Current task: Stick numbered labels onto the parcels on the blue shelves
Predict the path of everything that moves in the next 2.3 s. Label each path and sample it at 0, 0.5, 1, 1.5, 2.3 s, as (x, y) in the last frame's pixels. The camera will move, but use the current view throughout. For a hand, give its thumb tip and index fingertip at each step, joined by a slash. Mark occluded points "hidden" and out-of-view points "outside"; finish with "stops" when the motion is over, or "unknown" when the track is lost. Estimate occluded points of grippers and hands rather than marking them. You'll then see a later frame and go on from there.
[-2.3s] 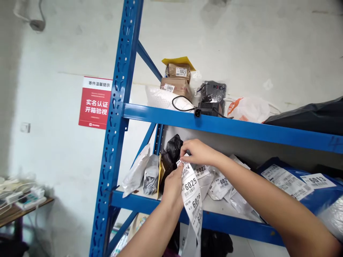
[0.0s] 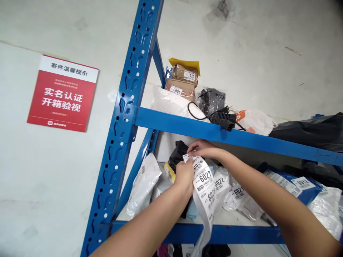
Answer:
long strip of numbered labels: (205, 196) (208, 191) (238, 200) (200, 219) (208, 231)
white label 6024: (186, 158) (189, 164) (190, 164) (189, 161) (189, 161)
white label 6025: hidden hidden (213, 160) (193, 187) (206, 160)
white label 6026: (197, 166) (200, 163) (229, 174) (199, 206) (208, 207)
white label 6027: (204, 179) (206, 172) (241, 198) (202, 227) (208, 227)
white label 6028: (209, 197) (212, 188) (246, 227) (202, 248) (209, 246)
left hand: (194, 158)/(195, 158) (198, 160)/(200, 162) (220, 162)/(223, 174) (194, 192)/(194, 199) (195, 214)/(190, 224)
right hand: (189, 156)/(188, 156) (193, 161)/(191, 162) (194, 162)/(190, 160) (197, 195)/(193, 184) (210, 155)/(212, 155)

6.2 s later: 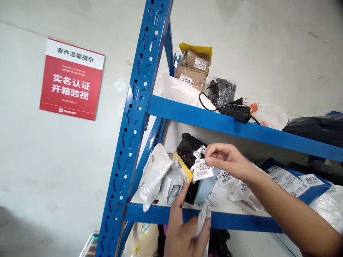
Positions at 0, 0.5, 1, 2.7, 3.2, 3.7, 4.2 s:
long strip of numbered labels: (204, 223) (205, 221) (205, 219) (188, 233) (180, 228) (186, 221) (148, 228)
white label 6026: (203, 169) (190, 182) (188, 181) hidden hidden hidden hidden
white label 6027: (205, 211) (206, 209) (206, 208) (188, 181) (165, 187) (168, 181) hidden
left hand: (202, 220)/(205, 224) (203, 215)/(206, 213) (204, 215)/(203, 224) (183, 224)/(188, 222) (176, 219)/(179, 217) (180, 214)/(182, 214) (138, 208)/(147, 208)
right hand: (207, 162)/(209, 162) (189, 178)/(191, 176) (191, 178)/(189, 171) (188, 175)/(188, 174) (163, 180)/(165, 178) (165, 182)/(166, 172) (164, 180)/(153, 182)

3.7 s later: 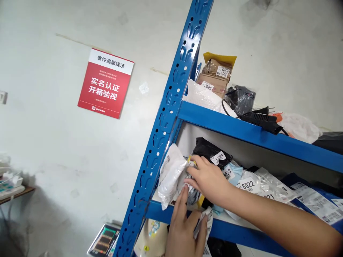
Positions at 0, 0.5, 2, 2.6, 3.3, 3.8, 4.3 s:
long strip of numbered labels: (206, 225) (175, 224) (180, 207) (181, 208) (187, 217) (186, 221) (187, 230)
white label 6028: hidden (174, 207) (181, 186) (181, 180) (187, 179) stops
left hand: (200, 217)/(202, 217) (165, 204)/(172, 205) (177, 190)/(172, 203) (179, 192)/(171, 203) (186, 206)/(178, 206) (189, 209)/(174, 213) (191, 190)/(184, 195)
right hand: (186, 182)/(187, 173) (187, 180)/(177, 181) (185, 183)/(182, 184) (186, 173)/(184, 178) (187, 174)/(194, 174) (188, 177)/(189, 165) (191, 187)/(186, 185)

